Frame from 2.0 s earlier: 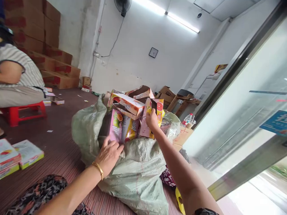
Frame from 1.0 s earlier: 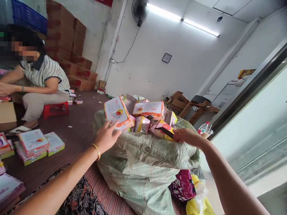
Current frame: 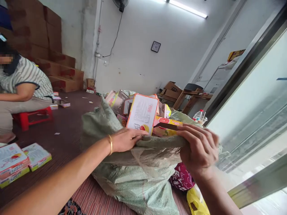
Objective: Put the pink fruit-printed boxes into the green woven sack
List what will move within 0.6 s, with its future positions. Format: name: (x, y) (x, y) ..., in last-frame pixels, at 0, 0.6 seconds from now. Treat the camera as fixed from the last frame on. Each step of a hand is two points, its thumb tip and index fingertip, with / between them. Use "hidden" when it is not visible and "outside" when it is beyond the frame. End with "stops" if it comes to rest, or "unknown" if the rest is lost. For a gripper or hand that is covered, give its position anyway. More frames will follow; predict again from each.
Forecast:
green woven sack: (137, 167) (123, 192)
orange and white fruit box: (143, 115) (142, 143)
left hand: (141, 138)/(150, 137) (126, 161)/(128, 143)
right hand: (180, 138)/(170, 132) (139, 134)/(140, 120)

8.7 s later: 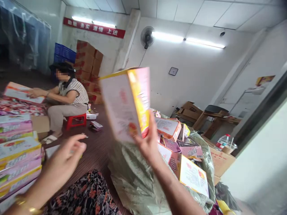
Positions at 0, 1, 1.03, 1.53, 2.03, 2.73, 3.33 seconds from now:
green woven sack: (139, 179) (152, 163) (152, 164) (149, 176) (119, 156) stops
pink and yellow fruit box: hidden (152, 118) (152, 119) (160, 122) hidden hidden hidden
left hand: (81, 144)/(85, 138) (130, 130)/(134, 133) (130, 131)/(134, 134) (127, 139)/(131, 140) outside/(25, 198) outside outside

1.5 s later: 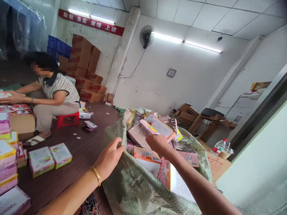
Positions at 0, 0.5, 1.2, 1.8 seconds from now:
green woven sack: (143, 188) (110, 163) stops
left hand: (117, 149)/(122, 151) outside unknown
right hand: (147, 138)/(148, 141) outside outside unknown

